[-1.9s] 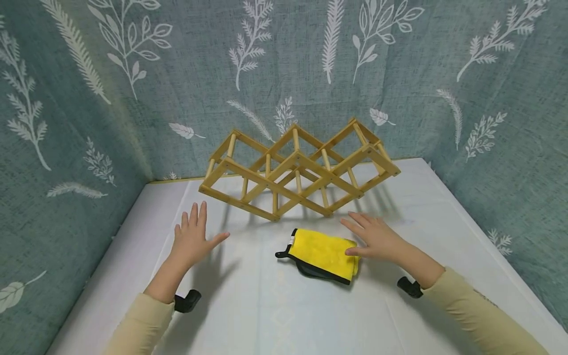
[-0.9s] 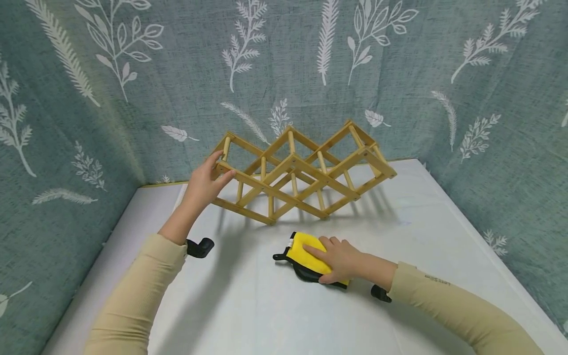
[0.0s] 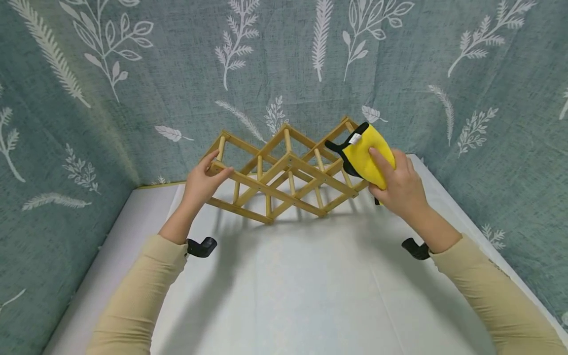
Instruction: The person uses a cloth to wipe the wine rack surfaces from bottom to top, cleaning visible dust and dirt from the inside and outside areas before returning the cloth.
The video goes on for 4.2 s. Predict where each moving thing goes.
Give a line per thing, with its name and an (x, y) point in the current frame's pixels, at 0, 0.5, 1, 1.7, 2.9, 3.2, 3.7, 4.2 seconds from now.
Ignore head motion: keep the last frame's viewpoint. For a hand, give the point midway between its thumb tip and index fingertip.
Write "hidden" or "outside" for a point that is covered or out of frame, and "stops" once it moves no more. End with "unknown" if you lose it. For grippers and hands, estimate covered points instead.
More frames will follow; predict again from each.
yellow cloth with black trim: (368, 157) (381, 164) (418, 169) (391, 170) (324, 180) (355, 198) (328, 168) (345, 194)
right hand: (363, 170) (372, 175) (409, 175) (384, 178) (321, 190) (353, 206) (329, 180) (340, 202)

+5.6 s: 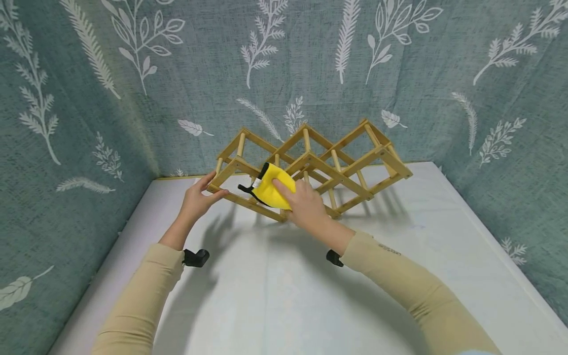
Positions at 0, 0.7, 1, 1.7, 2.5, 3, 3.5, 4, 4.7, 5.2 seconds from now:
yellow cloth with black trim: (276, 187) (313, 208) (282, 192) (325, 233) (258, 222) (234, 218) (298, 224) (358, 154) (360, 165) (382, 186)
right hand: (273, 196) (311, 212) (282, 199) (321, 237) (255, 226) (237, 224) (294, 226) (351, 168) (355, 176) (373, 195)

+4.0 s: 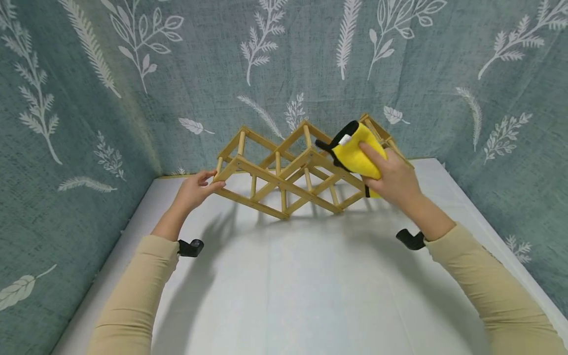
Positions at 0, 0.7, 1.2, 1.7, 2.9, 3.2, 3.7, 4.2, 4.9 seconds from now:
yellow cloth with black trim: (359, 152) (362, 163) (383, 184) (396, 200) (371, 209) (352, 219) (351, 208) (333, 195) (303, 173)
right hand: (352, 166) (356, 173) (374, 193) (389, 206) (361, 210) (342, 216) (343, 210) unknown

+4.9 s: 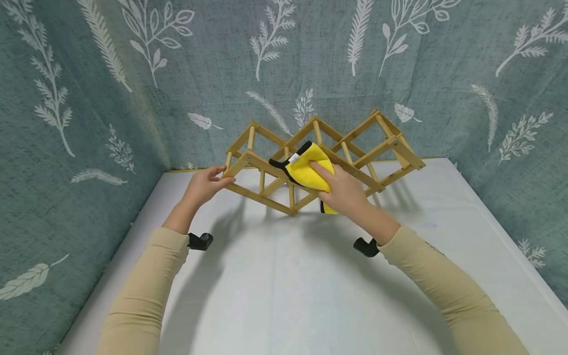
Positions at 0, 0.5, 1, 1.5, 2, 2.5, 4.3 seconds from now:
yellow cloth with black trim: (311, 171) (295, 182) (278, 212) (276, 218) (314, 218) (344, 186) hidden
right hand: (307, 180) (289, 193) (270, 213) (273, 220) (310, 216) (337, 193) unknown

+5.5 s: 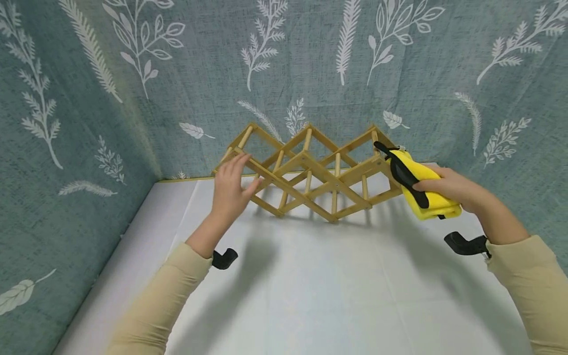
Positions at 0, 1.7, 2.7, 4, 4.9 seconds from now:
yellow cloth with black trim: (422, 185) hidden (370, 205) (314, 208) hidden
wooden lattice wine rack: (312, 173) (319, 194) (312, 196) stops
left hand: (248, 168) (278, 168) (273, 159) stops

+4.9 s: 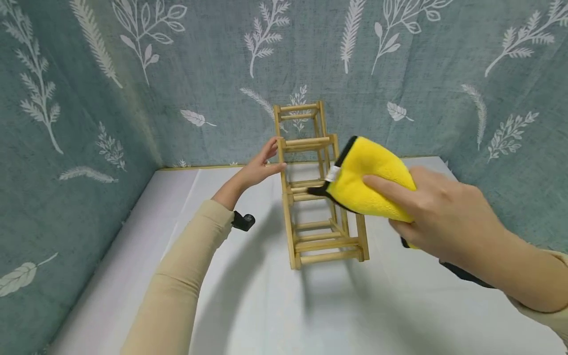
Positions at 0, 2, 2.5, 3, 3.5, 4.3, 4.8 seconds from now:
yellow cloth with black trim: hidden (365, 253) (394, 190) (336, 144) (353, 134) (296, 139) (320, 132)

